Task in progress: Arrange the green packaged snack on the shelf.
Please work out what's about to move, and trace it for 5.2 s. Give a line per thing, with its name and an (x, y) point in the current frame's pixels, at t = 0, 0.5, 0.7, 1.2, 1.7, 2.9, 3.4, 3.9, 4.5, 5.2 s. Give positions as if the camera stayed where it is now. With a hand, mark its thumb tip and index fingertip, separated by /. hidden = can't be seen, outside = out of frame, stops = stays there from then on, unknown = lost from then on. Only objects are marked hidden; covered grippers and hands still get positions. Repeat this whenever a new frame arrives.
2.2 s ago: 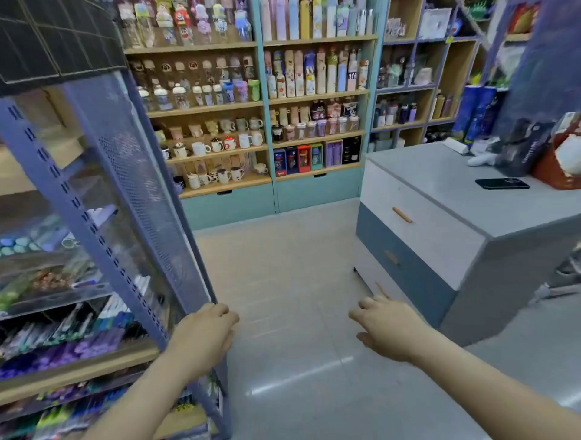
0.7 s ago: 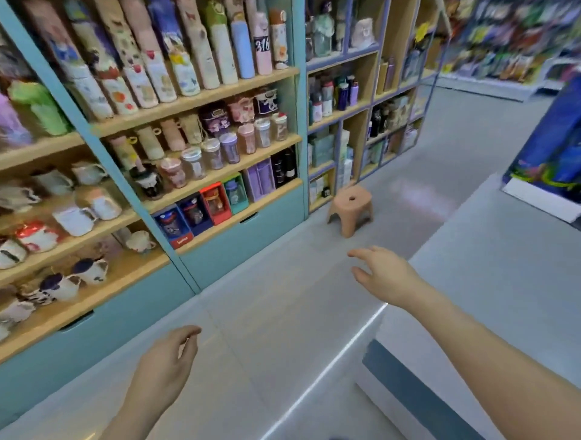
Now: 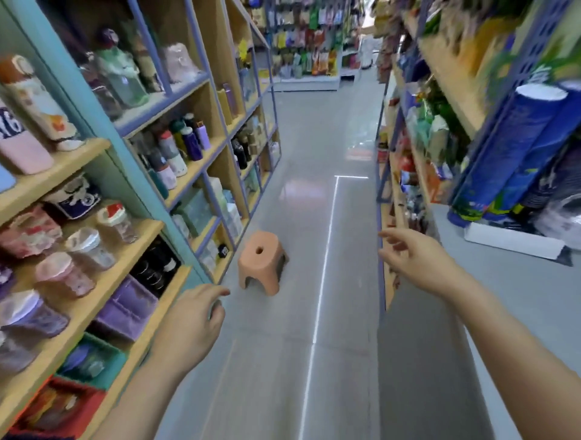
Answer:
yellow cardboard display box: hidden (486, 53) (486, 53) (486, 53) (486, 53) (438, 49) (433, 47) (426, 36) (424, 33) (418, 14)
green seaweed snack pack: hidden hidden hidden (490, 3) (490, 3) (490, 3) (490, 3) (490, 3) (480, 17) (494, 11)
left hand: (216, 306)/(227, 294) (255, 167)/(265, 164) (290, 132)/(299, 134) (382, 66)/(390, 66) (439, 39)/(457, 24) (432, 34)/(448, 13) (429, 30)/(443, 16) (436, 36)/(448, 25) (428, 35)/(441, 17) (431, 8)/(444, 7)
right hand: (379, 252)/(377, 233) (362, 169)/(368, 160) (367, 147)/(371, 135) (420, 66)/(440, 44) (445, 27)/(480, 2) (442, 35)/(458, 19) (446, 36)/(456, 28) (431, 20)/(441, 11) (450, 6)/outside outside

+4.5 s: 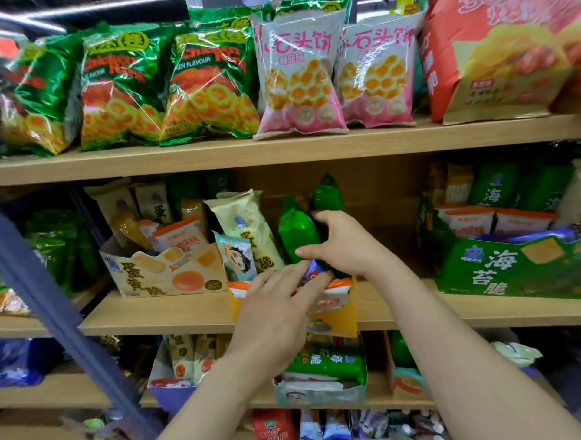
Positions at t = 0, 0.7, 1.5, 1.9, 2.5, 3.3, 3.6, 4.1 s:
yellow cardboard display box: (318, 313) (328, 307) (325, 311) (325, 311) (325, 311) (274, 304) (291, 303) (291, 303)
green cardboard display box: (508, 265) (508, 265) (508, 265) (508, 265) (508, 265) (508, 265) (508, 265) (501, 286)
green seaweed snack pack: (298, 233) (459, 219) (422, 274) (401, 277) (500, 295) (460, 383) (555, 393) outside
green seaweed snack pack: (328, 198) (328, 198) (347, 209) (370, 200) (447, 263) (478, 324) (570, 321) outside
left hand: (300, 307)/(324, 272) (322, 276)/(329, 257) (365, 225)/(359, 211) (351, 216)/(341, 228) (410, 255)/(405, 261) (331, 302)/(358, 284) (455, 287)/(473, 261) (495, 265)/(494, 263)
right hand: (294, 249)/(299, 221) (497, 206)/(490, 199) (413, 226)/(412, 217) (401, 235)/(404, 213) (486, 252)/(466, 248) (469, 306)/(483, 286) (552, 296)/(565, 269) outside

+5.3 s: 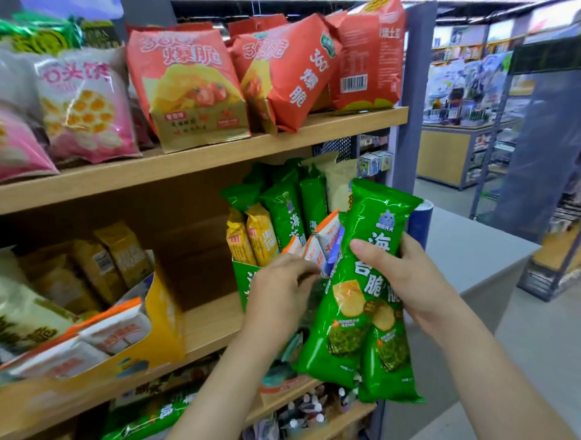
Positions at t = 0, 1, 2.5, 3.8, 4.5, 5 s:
green cardboard display box: (272, 286) (292, 301) stops
green seaweed snack pack: (389, 340) (393, 326) (176, 395) (287, 203) (307, 177) (332, 178)
green seaweed snack pack: (356, 283) (348, 279) (150, 328) (223, 276) (257, 262) (276, 266)
yellow snack pack: (239, 238) (231, 214) (30, 305) outside stops
yellow snack pack: (262, 234) (262, 234) hidden hidden hidden (235, 234)
left hand: (315, 278)/(318, 272) (252, 210)/(230, 183) outside/(19, 291) (238, 284)/(245, 253) (277, 262)/(262, 221) (248, 226)/(238, 232)
right hand: (352, 248)/(348, 231) (335, 249)/(335, 227) (127, 306)/(163, 264) (274, 206)/(292, 182) (254, 236)/(274, 202) (275, 231)/(297, 196)

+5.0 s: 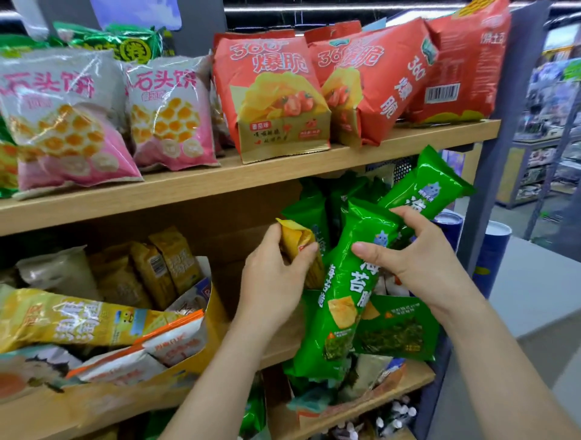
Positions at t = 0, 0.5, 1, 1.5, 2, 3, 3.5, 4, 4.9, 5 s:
green cardboard display box: (386, 325) (386, 325) (386, 325) (386, 325) (386, 325) (386, 325) (386, 325) (386, 325) (367, 328) (380, 326)
green seaweed snack pack: (419, 198) (419, 197) (411, 224) (436, 196) (354, 221) (356, 269) (371, 259) (365, 259) (351, 244) (342, 244)
green seaweed snack pack: (347, 290) (324, 271) (299, 292) (284, 311) (295, 300) (282, 220) (338, 195) (323, 239) (307, 230) (301, 230)
yellow snack pack: (300, 249) (115, 275) (154, 298) (163, 301) stops
left hand: (316, 243)/(304, 248) (127, 276)/(52, 216) (134, 321)/(143, 279) (314, 292)/(295, 258) (314, 281)/(304, 245) (313, 230)/(279, 200) (365, 212)/(339, 201) (328, 255)/(320, 185) (347, 293)/(359, 245) (339, 294)/(348, 246)
right hand: (353, 253)/(368, 213) (328, 234)/(369, 199) (308, 258)/(358, 219) (392, 205)/(401, 183) (335, 257)/(377, 166) (354, 275)/(345, 238) (373, 269)/(367, 224) (351, 264)/(360, 215) (382, 278)/(384, 241) (416, 275)/(417, 252)

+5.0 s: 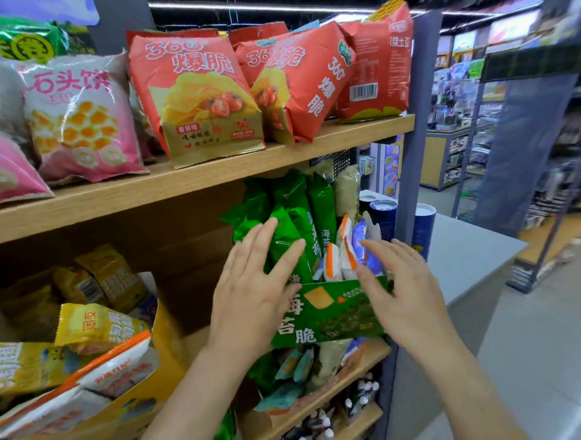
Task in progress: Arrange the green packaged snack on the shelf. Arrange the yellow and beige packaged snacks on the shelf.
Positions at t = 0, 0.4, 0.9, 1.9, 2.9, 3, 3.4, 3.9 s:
yellow cardboard display box: (132, 395) (132, 395) (132, 395) (125, 398) outside (47, 439) (39, 425) (39, 425)
green cardboard display box: (331, 313) (308, 313) (323, 307) (322, 289) stops
green seaweed snack pack: (289, 240) (269, 239) (287, 239) stops
green seaweed snack pack: (247, 231) (234, 220) (254, 239) hidden hidden hidden hidden hidden
yellow snack pack: (100, 328) (100, 328) (100, 328) (100, 328) (100, 308) (122, 298) (163, 283) (163, 265)
left hand: (292, 290)/(295, 242) (256, 265)/(266, 231) (301, 285)/(295, 272) (62, 424)/(64, 402) (26, 388)/(18, 327) (41, 362)/(2, 307) outside outside
right hand: (358, 261)/(358, 239) (342, 308)/(345, 294) (353, 293)/(347, 281) (151, 363)/(142, 328) (14, 400)/(59, 302) (22, 376)/(89, 295) (120, 342)/(120, 321) (136, 323)/(120, 299)

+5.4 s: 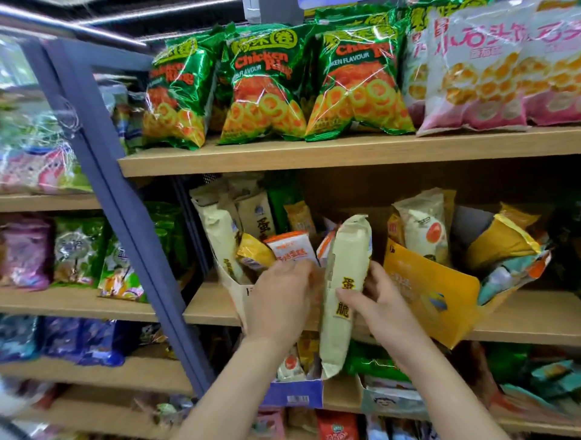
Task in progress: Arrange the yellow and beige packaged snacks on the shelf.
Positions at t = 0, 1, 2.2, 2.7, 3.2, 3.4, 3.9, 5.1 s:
yellow cardboard display box: (440, 292) (440, 292) (440, 292) (440, 292) (440, 292) (440, 292) (427, 292) (468, 306)
beige cardboard display box: (243, 299) (230, 293) (230, 293) (230, 293) (230, 293) (230, 293) (230, 293) (280, 288)
beige egg crisp snack pack: (345, 292) (319, 200) (329, 218) (328, 201) (347, 221) (342, 342) (435, 348) (326, 342)
yellow snack pack: (256, 252) (256, 252) (245, 260) (180, 195) (290, 246) (381, 263) (490, 301) (371, 277)
left hand: (304, 282)/(311, 276) (232, 248)/(230, 220) (230, 257)/(256, 234) (177, 170)/(174, 154) (266, 193)/(270, 195) (321, 231)/(329, 203) (418, 265)/(419, 242) (286, 245)/(291, 221)
right hand: (334, 290)/(344, 262) (309, 223)/(345, 191) (311, 244)/(349, 198) (339, 223)/(314, 197) (287, 298)/(317, 267) (345, 311)/(354, 285) (454, 333)/(449, 313) (351, 319)/(343, 294)

